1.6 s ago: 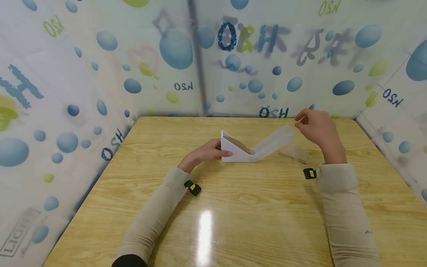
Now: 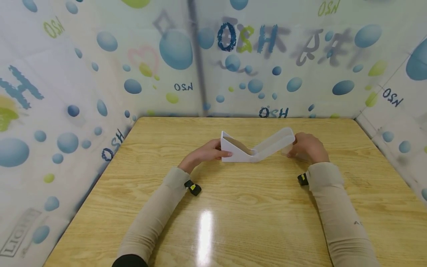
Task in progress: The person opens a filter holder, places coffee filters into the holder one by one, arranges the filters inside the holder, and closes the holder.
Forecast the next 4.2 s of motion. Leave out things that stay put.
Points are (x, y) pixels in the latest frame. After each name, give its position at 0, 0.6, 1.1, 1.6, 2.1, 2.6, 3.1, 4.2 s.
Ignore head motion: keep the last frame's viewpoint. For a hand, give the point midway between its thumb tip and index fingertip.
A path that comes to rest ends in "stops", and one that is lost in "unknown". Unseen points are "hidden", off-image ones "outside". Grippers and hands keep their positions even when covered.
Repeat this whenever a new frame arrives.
brown paper coffee filter: (288, 151) (289, 150) (288, 150) (289, 150) (291, 150) (293, 146) (294, 137) (290, 130)
right hand: (288, 150) (291, 148) (292, 148) (293, 148) (293, 144) (297, 138) (302, 134) (291, 128)

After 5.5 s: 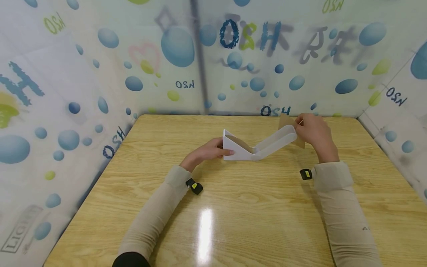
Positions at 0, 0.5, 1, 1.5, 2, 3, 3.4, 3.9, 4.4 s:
brown paper coffee filter: (292, 128) (292, 128) (291, 125) (289, 119) (282, 114) (252, 129) (245, 136) (241, 139) (240, 141)
right hand: (292, 124) (291, 124) (292, 122) (293, 116) (284, 111) (254, 124) (247, 130) (242, 134) (240, 139)

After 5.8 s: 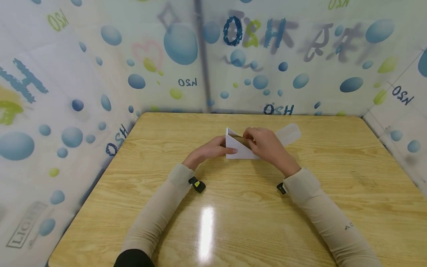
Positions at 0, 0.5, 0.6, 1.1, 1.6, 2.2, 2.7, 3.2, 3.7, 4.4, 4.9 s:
right hand: (241, 140) (240, 140) (240, 140) (239, 141) (240, 141) (245, 137) (258, 128) (265, 124) (264, 125) (259, 130) (263, 128)

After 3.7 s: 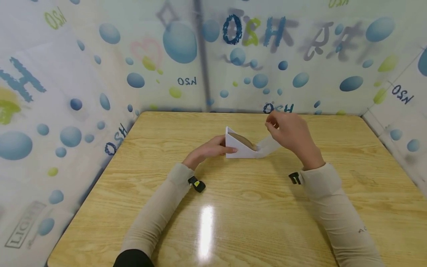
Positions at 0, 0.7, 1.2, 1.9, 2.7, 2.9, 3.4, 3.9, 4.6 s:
right hand: (264, 124) (259, 129) (263, 128) (273, 120) (284, 118) (284, 122) (286, 134) (288, 135) (284, 133)

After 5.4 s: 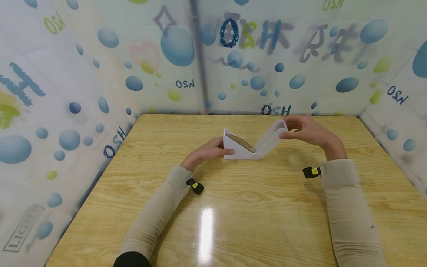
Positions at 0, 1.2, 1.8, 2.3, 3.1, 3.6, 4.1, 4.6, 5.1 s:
right hand: (275, 130) (266, 133) (261, 135) (258, 135) (253, 138) (252, 139) (249, 142) (248, 145) (247, 146)

